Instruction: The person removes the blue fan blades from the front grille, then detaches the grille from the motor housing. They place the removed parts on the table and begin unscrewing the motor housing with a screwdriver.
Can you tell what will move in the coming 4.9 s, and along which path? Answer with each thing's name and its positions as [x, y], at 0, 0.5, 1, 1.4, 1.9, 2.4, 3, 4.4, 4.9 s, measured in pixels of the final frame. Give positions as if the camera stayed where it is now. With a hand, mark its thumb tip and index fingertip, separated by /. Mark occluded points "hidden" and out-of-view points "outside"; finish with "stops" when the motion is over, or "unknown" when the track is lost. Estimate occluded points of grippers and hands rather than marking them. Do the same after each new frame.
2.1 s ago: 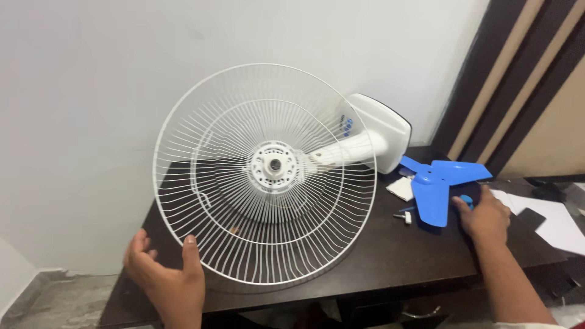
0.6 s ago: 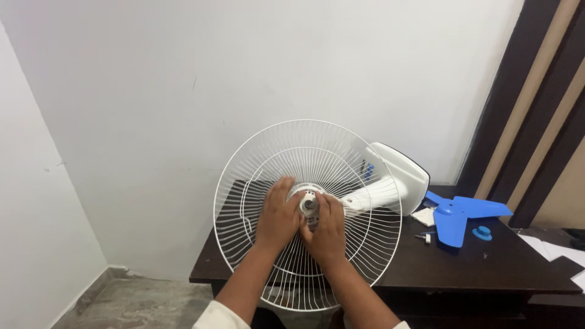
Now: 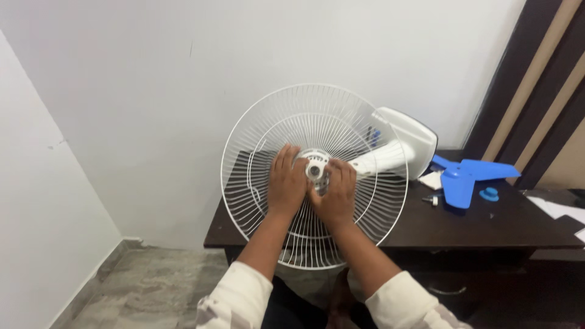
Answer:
left hand: [306, 170]/[305, 161] [304, 167]/[303, 159] [308, 167]/[315, 149] [305, 168]/[303, 161] [302, 170]/[300, 164] [304, 174]/[301, 173] [310, 178]/[314, 156] [311, 172]/[312, 151] [305, 175]/[301, 160]
right hand: [311, 181]/[327, 167] [309, 181]/[323, 166] [320, 178]/[324, 162] [321, 181]/[322, 163] [317, 179]/[324, 165] [322, 175]/[325, 162] [318, 181]/[324, 169] [324, 170]/[324, 164] [326, 169]/[333, 167]

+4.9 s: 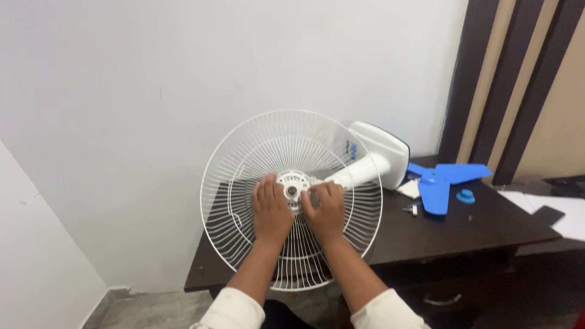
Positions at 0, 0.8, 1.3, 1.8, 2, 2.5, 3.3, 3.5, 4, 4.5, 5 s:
left hand: [285, 202]/[280, 188] [293, 201]/[295, 180] [298, 199]/[296, 177] [294, 202]/[290, 178] [295, 200]/[288, 180] [285, 197]/[282, 189] [294, 200]/[289, 179] [293, 195]/[287, 180] [292, 200]/[282, 185] [292, 198]/[292, 178] [288, 197]/[282, 184]
right hand: [304, 194]/[312, 192] [301, 202]/[311, 184] [302, 200]/[308, 186] [305, 199]/[312, 187] [302, 200]/[311, 188] [301, 203]/[310, 188] [312, 196]/[309, 190] [309, 195]/[308, 189] [300, 205]/[309, 191] [304, 198]/[306, 190] [304, 201]/[308, 189]

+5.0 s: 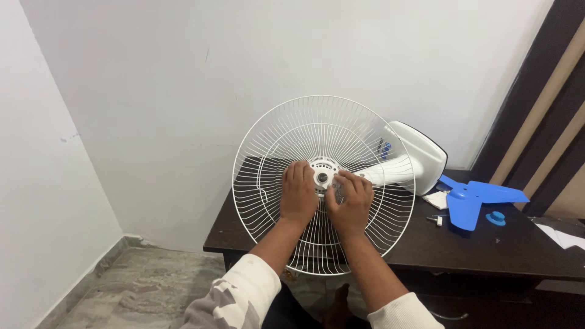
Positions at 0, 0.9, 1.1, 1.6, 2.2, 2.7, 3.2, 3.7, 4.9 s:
left hand: [313, 181]/[310, 167] [321, 185]/[322, 164] [319, 185]/[324, 164] [319, 185]/[311, 168] [318, 184]/[321, 164] [322, 184]/[318, 166] [320, 183]/[323, 169] [325, 185]/[321, 170] [322, 183]/[319, 160]

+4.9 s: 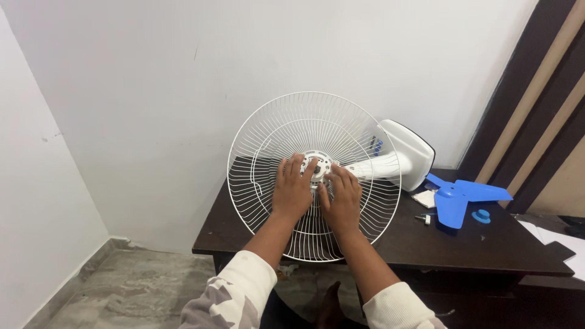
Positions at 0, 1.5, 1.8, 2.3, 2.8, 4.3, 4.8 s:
left hand: [315, 184]/[311, 161] [307, 183]/[306, 163] [304, 183]/[304, 176] [303, 181]/[303, 169] [308, 183]/[316, 158] [317, 189]/[316, 167] [321, 198]/[327, 191]

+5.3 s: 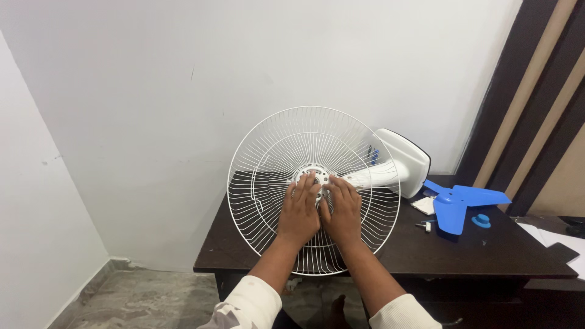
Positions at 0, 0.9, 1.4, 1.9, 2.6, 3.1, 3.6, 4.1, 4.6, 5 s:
left hand: [313, 203]/[317, 185] [312, 203]/[307, 184] [311, 205]/[307, 177] [311, 204]/[309, 181] [315, 195]/[312, 171] [317, 195]/[313, 175] [310, 197]/[309, 182] [311, 198]/[311, 180] [318, 185]/[318, 181] [317, 174]/[318, 170]

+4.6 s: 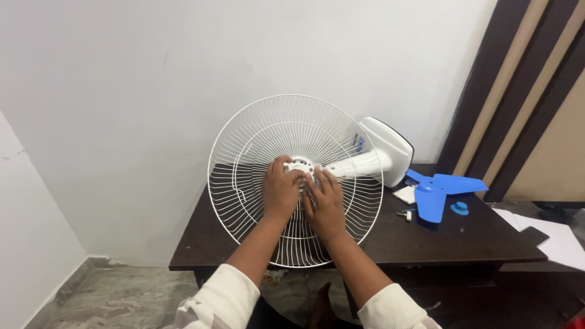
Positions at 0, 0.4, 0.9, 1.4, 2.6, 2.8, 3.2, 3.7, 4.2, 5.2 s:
left hand: [303, 180]/[302, 176] [302, 170]/[302, 166] [303, 174]/[302, 167] [296, 179]/[287, 182] [290, 189]/[295, 160] [291, 192]/[291, 166] [299, 193]/[289, 175] [296, 193]/[300, 169] [300, 190]/[289, 179] [301, 193]/[288, 174]

